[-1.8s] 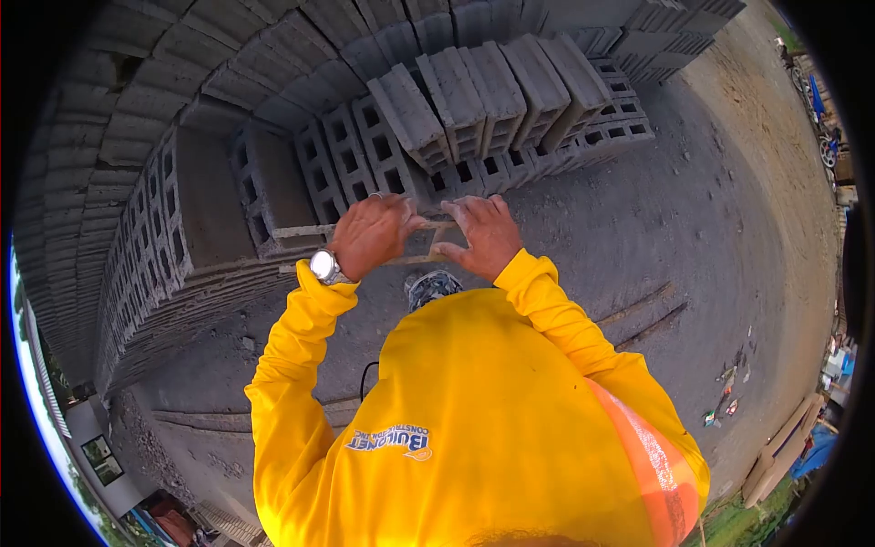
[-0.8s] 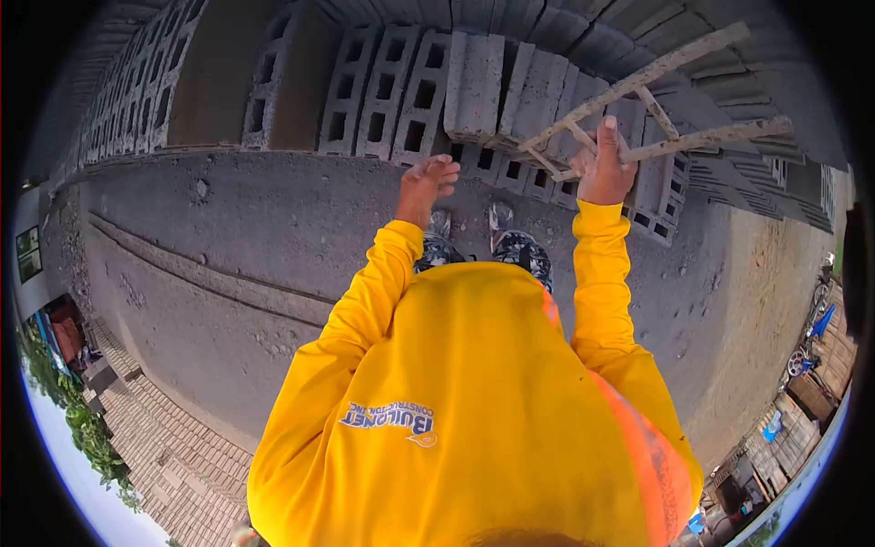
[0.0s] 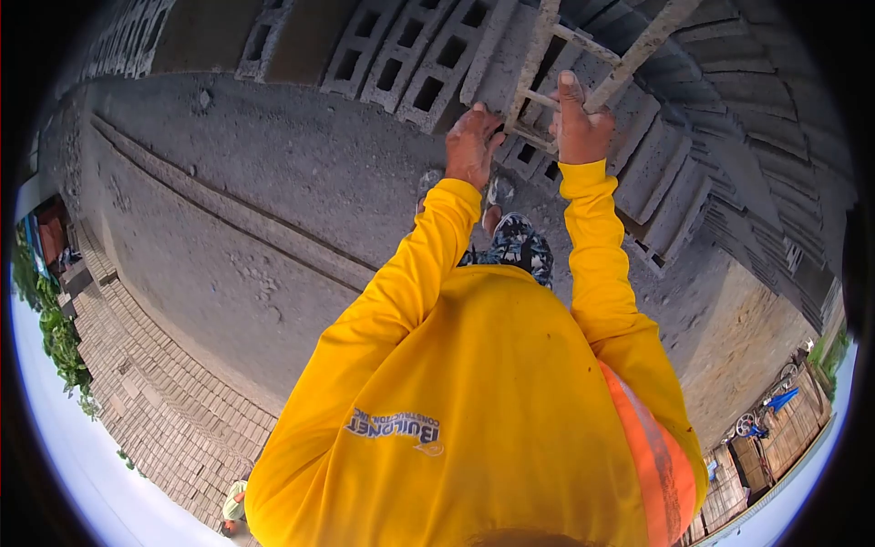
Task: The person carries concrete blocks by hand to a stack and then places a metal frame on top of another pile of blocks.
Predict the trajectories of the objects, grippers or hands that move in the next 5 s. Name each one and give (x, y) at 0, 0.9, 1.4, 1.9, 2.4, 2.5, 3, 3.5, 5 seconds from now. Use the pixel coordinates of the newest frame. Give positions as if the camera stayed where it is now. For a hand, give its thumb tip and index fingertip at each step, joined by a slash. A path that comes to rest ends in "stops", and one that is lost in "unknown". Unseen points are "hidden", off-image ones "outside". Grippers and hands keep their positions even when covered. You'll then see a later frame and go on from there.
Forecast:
ladder-shaped metal frame: (591, 48) (553, 53) (565, 54) (569, 50) (695, 101) (715, 114) (728, 130) (753, 198) (743, 203)
bundle of flat slotted plates: hidden (485, 130) (486, 129) (486, 126) (499, 159) (510, 159) (512, 159) (554, 184) (553, 175)
left hand: (478, 107)/(483, 107) (479, 104)/(482, 106) (479, 105)/(483, 107) (475, 107)/(487, 112) (519, 147)/(522, 143) (525, 143)/(527, 139) (530, 148)/(532, 148) (573, 179)/(571, 171) (581, 174)/(575, 167)
right hand: (574, 76)/(562, 90) (555, 89)/(552, 94) (556, 87)/(549, 97) (559, 90)/(552, 105) (669, 128)/(649, 134) (680, 131)/(655, 138) (692, 144)/(670, 149) (716, 200)/(691, 199) (694, 207)/(677, 205)

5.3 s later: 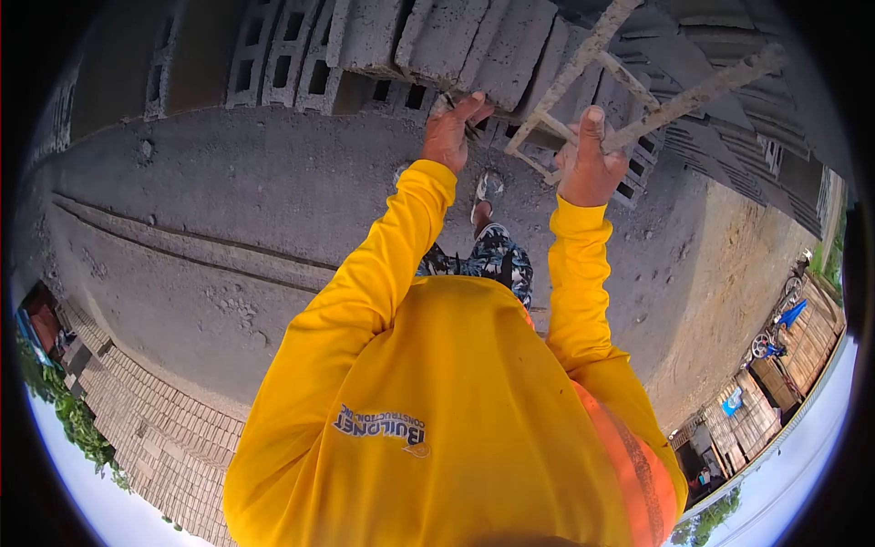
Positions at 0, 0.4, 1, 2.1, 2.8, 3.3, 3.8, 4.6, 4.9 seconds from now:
ladder-shaped metal frame: (629, 82) (538, 69) (653, 65) (673, 79) (675, 72) (704, 80) (633, 66) (776, 181) (745, 167)
bundle of flat slotted plates: (458, 116) (461, 111) (463, 118) (526, 142) (525, 141) (524, 143) (525, 143) (564, 201) (578, 187)
left hand: (479, 99)/(477, 95) (478, 101)/(478, 103) (474, 103)/(476, 104) (548, 134)/(543, 129) (547, 137)/(544, 132) (549, 133)/(544, 127) (548, 133)/(545, 131) (585, 189)/(581, 183) (593, 175)/(589, 170)
right hand: (590, 117)/(574, 127) (540, 107)/(538, 126) (625, 94)/(598, 103) (656, 119)/(643, 118) (657, 118)/(646, 112) (670, 108)/(659, 104) (645, 105)/(640, 100) (750, 190)/(724, 185) (724, 186)/(702, 180)

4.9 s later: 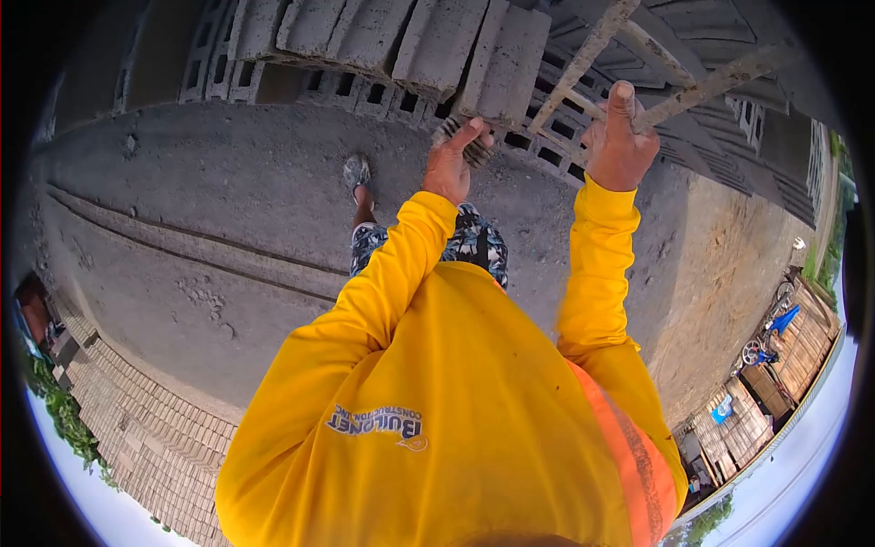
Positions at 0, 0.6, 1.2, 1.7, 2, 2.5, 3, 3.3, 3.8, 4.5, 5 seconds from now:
ladder-shaped metal frame: (656, 62) (699, 80) (630, 158) (632, 324) (306, 258) (549, 312) (301, 269) (483, 288) (288, 272) (507, 284) (340, 280)
bundle of flat slotted plates: (462, 141) (467, 140) (388, 184) (247, 271) (234, 278) (210, 292) (223, 293) (210, 301) (220, 295) (221, 295) (212, 296)
left hand: (474, 124)/(479, 122) (480, 122)/(485, 123) (389, 192)/(394, 184) (253, 259)/(257, 263) (241, 266)/(247, 264) (214, 284)/(218, 283) (227, 291)/(233, 289) (213, 293)/(218, 292) (224, 293)/(231, 288) (232, 286)/(236, 284) (208, 300)/(214, 297)
right hand: (623, 86)/(602, 96) (662, 98)/(629, 104) (610, 188)/(605, 197) (611, 342)/(601, 324) (345, 267)/(344, 280) (549, 329)/(530, 326) (328, 278)/(331, 293) (490, 305)/(478, 313) (312, 276)/(319, 288) (498, 301)/(484, 297) (352, 287)/(357, 302)

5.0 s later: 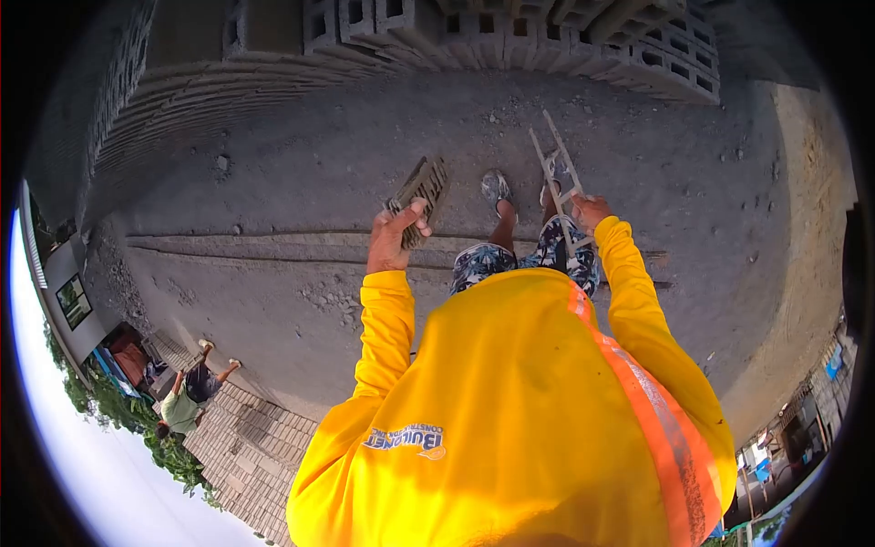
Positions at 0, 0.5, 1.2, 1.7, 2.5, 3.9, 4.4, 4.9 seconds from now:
ladder-shaped metal frame: (562, 185) (620, 266) (405, 46) outside (140, 23) (141, 44) stops
bundle of flat slotted plates: (418, 200) (405, 240) (363, 207) (280, 146) (215, 175) (285, 79) (220, 63) (117, 95)
left hand: (413, 204)/(419, 204) (410, 251)/(411, 255) (327, 205)/(334, 205) (242, 159)/(252, 158) (189, 173)/(196, 170) (200, 81)/(218, 74) (121, 111)/(137, 95) (91, 166)/(108, 152)
right hand: (573, 192)/(579, 212) (614, 230)/(628, 237) (435, 83)/(457, 91) outside/(345, 4) (99, 57)/(111, 65) (301, 59)/(302, 62) (251, 32)/(259, 30) (95, 79)/(98, 70)

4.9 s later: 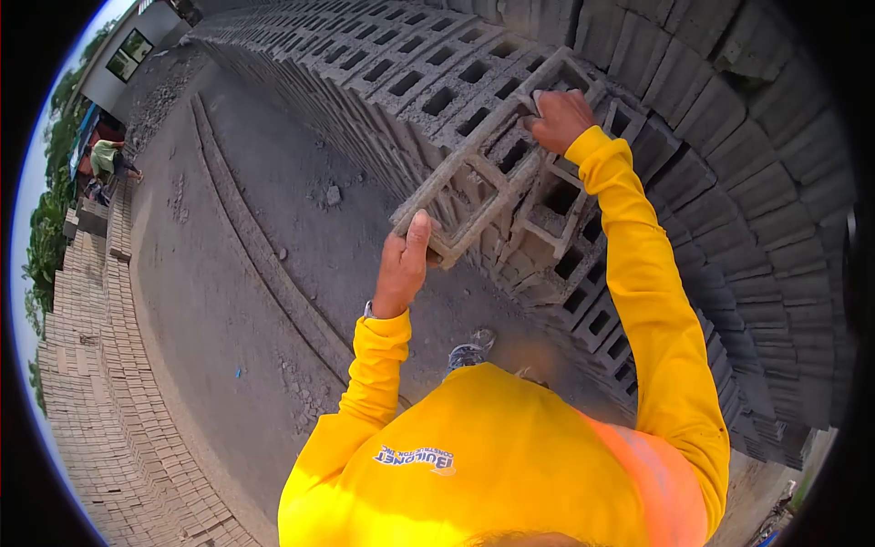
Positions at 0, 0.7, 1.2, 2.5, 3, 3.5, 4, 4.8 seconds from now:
bundle of flat slotted plates: (492, 161) (488, 115) (488, 115) (488, 115) hidden hidden hidden hidden
grey hollow concrete block: (672, 341) (672, 341) (672, 341) (614, 386) (633, 350) (630, 330) (628, 333) (651, 334)
left hand: (422, 220)/(439, 229) (491, 304)/(499, 320) (720, 318)/(712, 308) (644, 379)/(643, 366) (653, 380)/(655, 370) (645, 360)/(650, 351) (643, 364)/(651, 355) (728, 350)/(722, 344)
right hand: (533, 121)/(546, 120) (637, 342)/(629, 344) (685, 390)/(665, 383) (614, 433)/(607, 424) (611, 416)/(609, 402) (607, 390)/(599, 376) (610, 397)/(603, 383) (668, 412)/(658, 398)

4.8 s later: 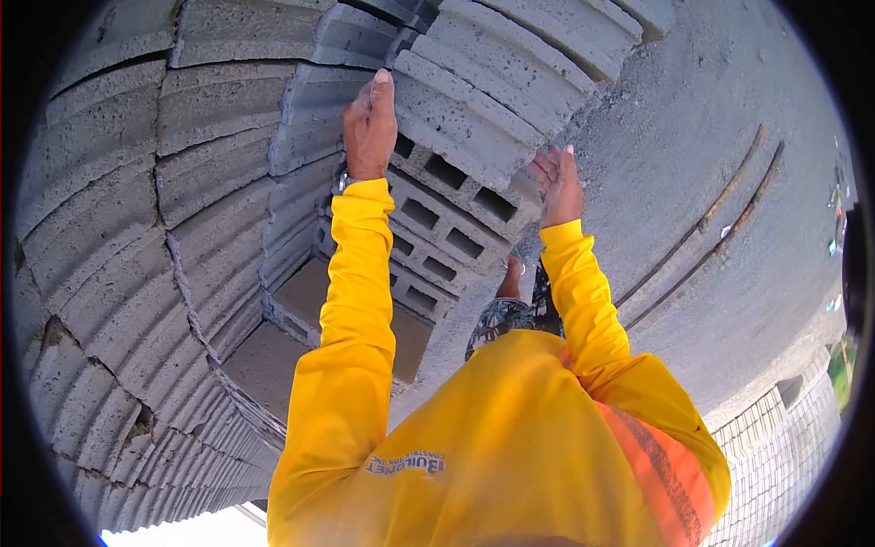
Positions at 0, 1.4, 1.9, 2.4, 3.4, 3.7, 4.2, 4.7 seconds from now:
grey hollow concrete block: (465, 116) (542, 186) (468, 131) (469, 134) (465, 127) stops
grey hollow concrete block: (513, 57) (513, 57) (513, 57) (513, 57) (513, 57) (518, 71) (572, 138) (584, 150)
left hand: (380, 83)/(385, 81) (545, 185)/(524, 175) (513, 155)/(496, 145) (507, 153)/(499, 139) (381, 64)/(383, 56) (438, 24)/(442, 29) (537, 106)/(525, 88) (581, 136)/(558, 128)
right hand: (572, 151)/(548, 150) (658, 224)/(635, 220) (590, 192)/(566, 193) (579, 182)/(558, 186) (628, 161)/(610, 159) (619, 94)/(585, 103) (674, 162)/(656, 165) (687, 172)/(663, 174)

